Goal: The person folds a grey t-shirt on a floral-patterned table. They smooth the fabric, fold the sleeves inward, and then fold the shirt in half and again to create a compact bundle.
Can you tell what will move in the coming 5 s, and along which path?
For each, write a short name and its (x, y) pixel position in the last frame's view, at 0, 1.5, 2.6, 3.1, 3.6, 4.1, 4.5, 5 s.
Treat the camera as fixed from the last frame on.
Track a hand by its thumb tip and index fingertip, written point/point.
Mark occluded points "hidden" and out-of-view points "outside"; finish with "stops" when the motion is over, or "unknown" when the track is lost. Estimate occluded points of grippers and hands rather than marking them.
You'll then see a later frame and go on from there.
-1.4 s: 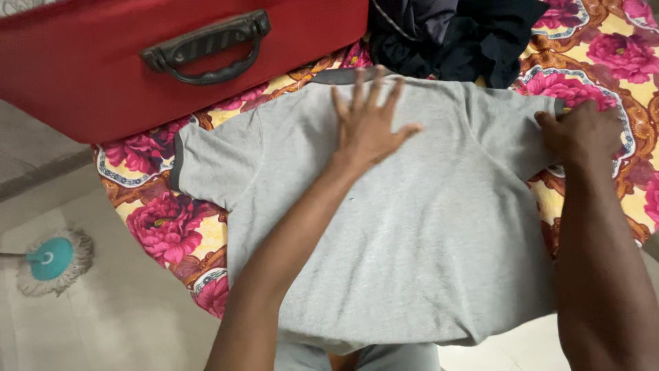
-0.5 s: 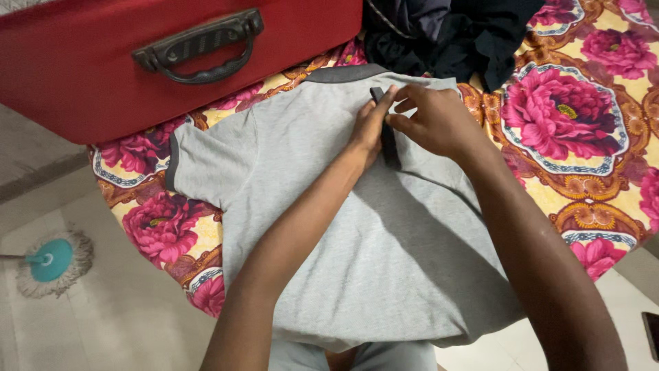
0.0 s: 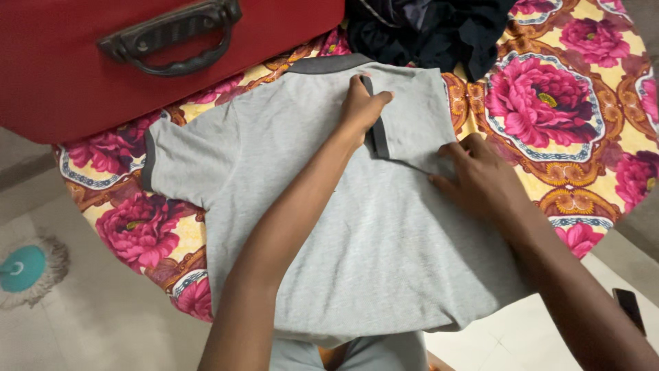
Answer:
left hand: (389, 94)/(367, 76) (462, 117)/(462, 89) (505, 75)/(479, 95) (449, 56)/(445, 67) (391, 88)/(374, 73) (400, 95)/(376, 74) (390, 93)/(379, 68) (392, 90)/(379, 66)
right hand: (431, 178)/(444, 150) (509, 114)/(530, 99) (502, 106)/(520, 85) (452, 127)/(472, 85) (422, 164)/(424, 119) (421, 157)/(424, 126) (446, 164)/(465, 148) (526, 269)/(537, 261)

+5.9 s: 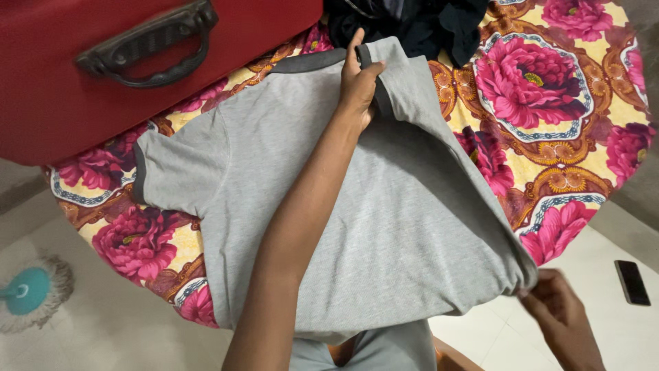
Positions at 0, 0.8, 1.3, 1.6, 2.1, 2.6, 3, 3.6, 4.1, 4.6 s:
grey t-shirt with dark trim: (342, 196) (337, 199) (339, 201) (324, 204) (317, 204) (327, 200) (324, 207) (321, 204) stops
left hand: (384, 66)/(363, 30) (320, 81)/(314, 56) (393, 70)/(378, 58) (403, 65)/(389, 57) (407, 67)/(393, 49) (420, 118)/(407, 111) (397, 227)/(400, 205) (385, 241)/(382, 232) (397, 293)/(394, 273) (400, 304)/(393, 278)
right hand: (524, 293)/(525, 281) (448, 337)/(448, 335) (438, 337)/(456, 335) (428, 343)/(443, 332) (444, 355)/(455, 361) (482, 284)/(489, 279) (362, 112)/(366, 89) (357, 109)/(359, 94) stops

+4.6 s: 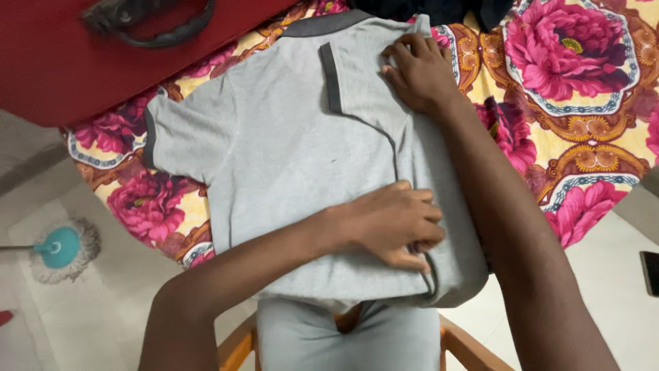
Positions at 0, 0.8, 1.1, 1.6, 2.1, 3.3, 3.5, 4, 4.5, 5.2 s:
grey t-shirt with dark trim: (342, 167) (344, 156) (351, 157) (345, 157) (340, 157) (343, 162) (342, 163) (342, 165) stops
left hand: (422, 271)/(415, 244) (429, 266)/(430, 258) (414, 266)/(415, 256) (421, 273)/(417, 265) (414, 274)/(412, 261) (354, 45)/(328, 19) (352, 40)/(319, 30) (348, 50)/(322, 41) outside/(389, 18) (400, 86)/(386, 50)
right hand: (384, 72)/(387, 53) (394, 77)/(401, 42) (462, 251)/(481, 252) (411, 292)/(435, 286) (401, 305)/(407, 295) (483, 203)/(475, 163) (376, 34)/(374, 26) (378, 33)/(371, 33) (395, 5)/(389, 28) (394, 33)/(397, 22)

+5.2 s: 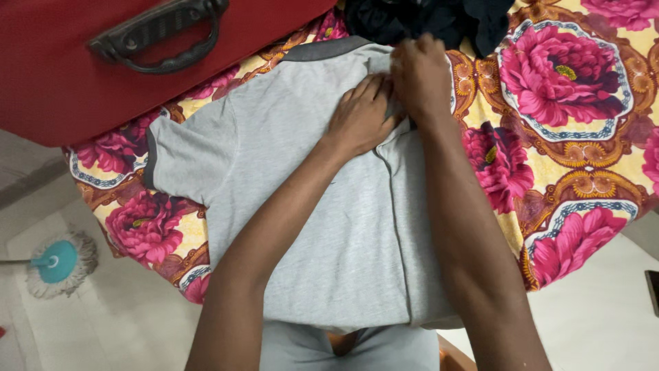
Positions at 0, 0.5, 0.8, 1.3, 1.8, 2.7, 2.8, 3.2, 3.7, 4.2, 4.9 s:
grey t-shirt with dark trim: (340, 191) (350, 178) (352, 178) (371, 178) (372, 181) (366, 181) (364, 182) (366, 181) (361, 188) (358, 186) (363, 175)
left hand: (401, 113)/(388, 78) (307, 155)/(297, 128) (271, 162)/(262, 141) (188, 132)/(179, 131) (195, 110)/(176, 111) (197, 89)/(194, 82) (218, 70)/(215, 67) (231, 108)/(211, 99) (253, 227)/(236, 227) (250, 280)/(231, 281) (268, 315)/(253, 314)
right hand: (397, 62)/(400, 52) (405, 67)/(407, 60) (309, 94)/(302, 75) (257, 114)/(252, 99) (256, 113)/(253, 99) (251, 100)/(252, 91) (248, 66)/(248, 80) (266, 81)/(259, 74) (300, 47)/(302, 41) (314, 43)/(315, 32) (376, 58)/(376, 63)

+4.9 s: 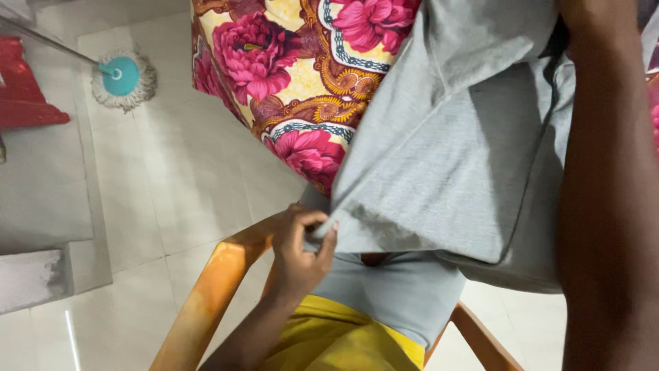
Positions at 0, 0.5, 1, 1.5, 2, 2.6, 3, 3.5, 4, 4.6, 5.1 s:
grey t-shirt with dark trim: (494, 118) (513, 129) (491, 134) (472, 151) (464, 142) (473, 142) stops
left hand: (334, 225)/(322, 219) (362, 256)/(351, 248) (381, 214)/(374, 206) outside outside outside (489, 47)/(499, 13) outside outside outside outside
right hand: outside outside/(573, 3) (553, 15)/(560, 22) (543, 26)/(550, 24) (552, 32)/(568, 23) (562, 26)/outside (543, 60)/(590, 10) (562, 37)/outside (557, 17)/outside (549, 15)/outside (447, 70)/(460, 31)

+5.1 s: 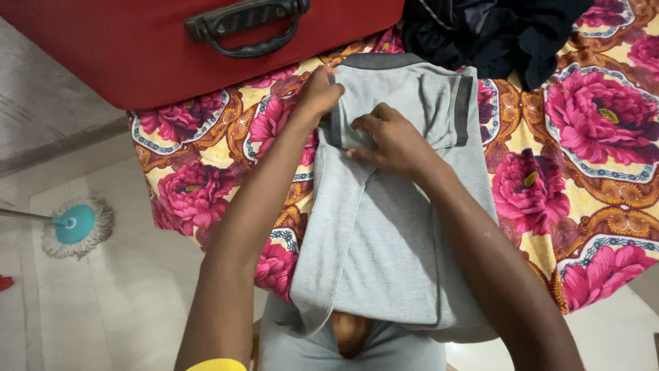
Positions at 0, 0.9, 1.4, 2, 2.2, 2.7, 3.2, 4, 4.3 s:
grey t-shirt with dark trim: (399, 201) (408, 193) (411, 194) (414, 193) (411, 190) (416, 193) (414, 190) (401, 194) (406, 194)
left hand: (340, 88)/(335, 72) (326, 321)/(306, 308) (356, 358)/(343, 345) (331, 331)/(333, 311) (337, 338)/(336, 318) (350, 339)/(347, 317) (318, 329)/(303, 312) (375, 188)/(373, 170) (366, 120)/(357, 117)
right hand: (353, 156)/(356, 127) (342, 118)/(344, 109) (344, 120)/(344, 110) (338, 126)/(350, 111) (369, 76)/(375, 70) (360, 60)/(373, 58) (366, 77)/(375, 51) (408, 118)/(413, 107) (416, 137)/(418, 125)

